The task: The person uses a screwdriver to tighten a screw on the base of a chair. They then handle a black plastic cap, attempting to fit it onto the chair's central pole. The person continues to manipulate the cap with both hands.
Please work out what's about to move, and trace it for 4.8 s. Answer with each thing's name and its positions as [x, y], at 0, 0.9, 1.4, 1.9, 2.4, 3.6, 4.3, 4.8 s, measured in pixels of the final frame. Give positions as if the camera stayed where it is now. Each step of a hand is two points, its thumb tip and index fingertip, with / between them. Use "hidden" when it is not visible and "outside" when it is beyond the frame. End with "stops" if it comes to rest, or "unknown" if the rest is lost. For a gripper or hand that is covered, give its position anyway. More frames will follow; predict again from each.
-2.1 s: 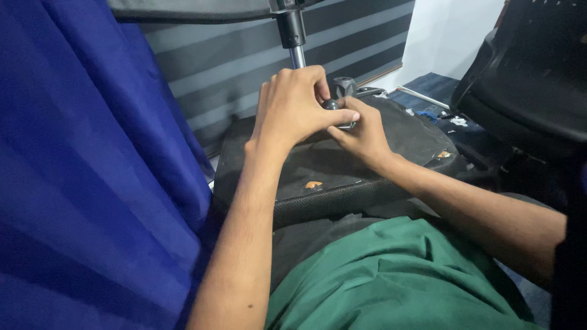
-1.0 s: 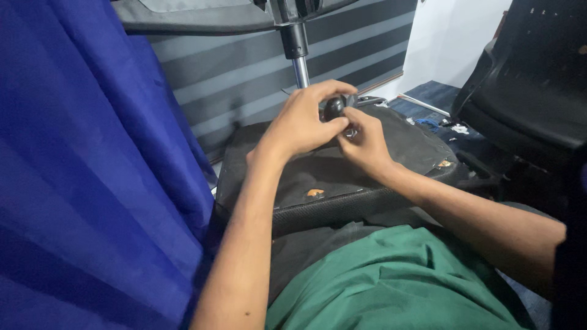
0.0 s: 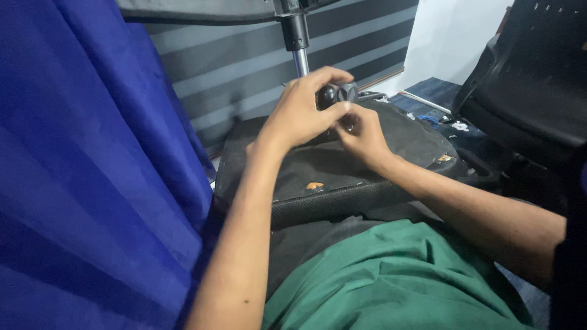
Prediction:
black-handled screwdriver: [330, 98] [335, 100] [332, 101] [331, 99] [337, 95] [342, 91] [364, 91] [375, 95]
left hand: [352, 103]/[352, 72] [347, 114]/[333, 95] [348, 112]/[339, 90] [343, 111]/[348, 81] [342, 107]/[349, 74] [355, 99]/[347, 73] [277, 141]/[276, 126] [298, 158]/[303, 146]
right hand: [331, 121]/[332, 113] [328, 124]/[331, 106] [326, 123]/[332, 114] [331, 120]/[334, 113] [332, 118]/[333, 107] [331, 122]/[340, 99] [350, 100]/[363, 90] [372, 94]/[373, 79]

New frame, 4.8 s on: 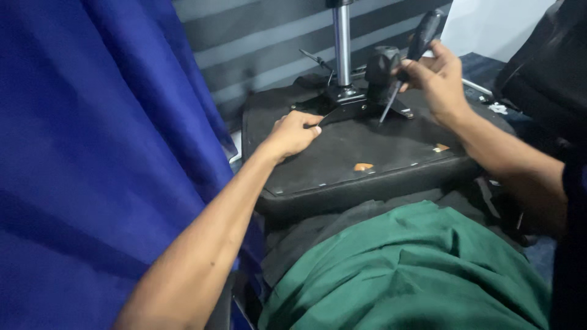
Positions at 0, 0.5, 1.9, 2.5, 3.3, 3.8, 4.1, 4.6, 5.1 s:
black-handled screwdriver: [409, 62] [308, 61] [326, 65] [331, 71] [324, 70] [325, 68] [326, 70] [322, 67] [318, 68]
black office chair with chrome pole and worn seat: [358, 124] [346, 121] stops
left hand: [319, 131]/[325, 118] [294, 113]/[306, 110] [311, 126]/[311, 117] [308, 126]/[311, 117] [308, 125]/[308, 118] [308, 123]/[307, 116] [310, 124]/[310, 117] [308, 125]/[308, 114] [303, 125]/[304, 115]
right hand: [406, 61]/[409, 44] [304, 61]/[303, 47] [323, 30]/[336, 19] [345, 31]/[351, 9] [333, 29]/[336, 14] [339, 22]/[339, 9] [324, 22]/[338, 19] [328, 26]/[334, 12] [327, 25]/[327, 13]

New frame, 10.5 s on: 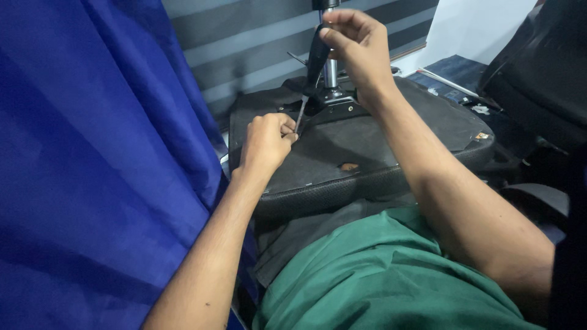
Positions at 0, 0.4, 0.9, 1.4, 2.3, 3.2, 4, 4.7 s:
right hand: [322, 32]/[324, 19] [326, 30]/[328, 19] [334, 28]/[331, 24] [330, 30]/[335, 25] [330, 34]/[327, 16] [329, 36]/[328, 25] [324, 36]/[321, 17] [322, 35]/[333, 34]

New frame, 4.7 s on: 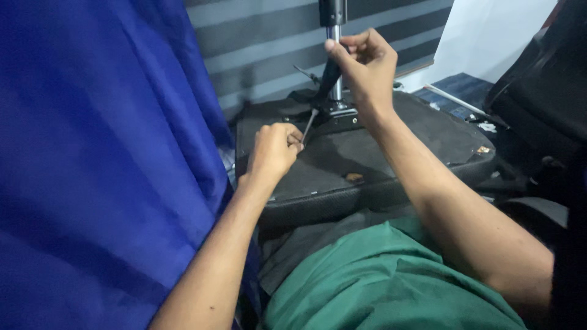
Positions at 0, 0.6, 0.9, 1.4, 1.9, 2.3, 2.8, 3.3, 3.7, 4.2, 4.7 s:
right hand: [331, 49]/[341, 48] [340, 51]/[344, 44] [332, 53]/[343, 46] [339, 49]/[342, 39] [352, 47]/[348, 44] [350, 49]/[348, 42] [344, 50]/[345, 46] [339, 50]/[348, 44] [341, 49]/[348, 45] [342, 52]/[344, 45] [345, 51]/[342, 42]

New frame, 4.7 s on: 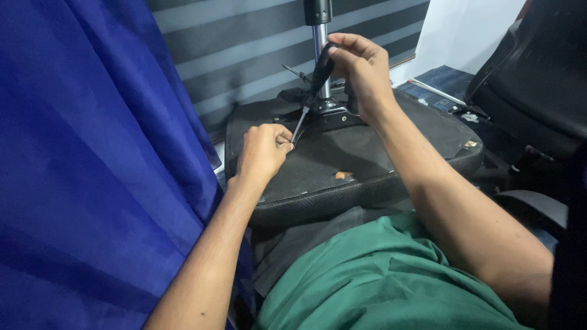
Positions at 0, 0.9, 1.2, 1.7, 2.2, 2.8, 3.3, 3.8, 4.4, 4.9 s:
right hand: [332, 49]/[328, 40] [327, 54]/[331, 44] [317, 50]/[329, 47] [326, 48]/[331, 38] [330, 42]/[328, 42] [320, 46]/[327, 49] [318, 50]/[324, 47] [326, 48]/[326, 43] [335, 43]/[334, 47] [334, 48]/[343, 51]

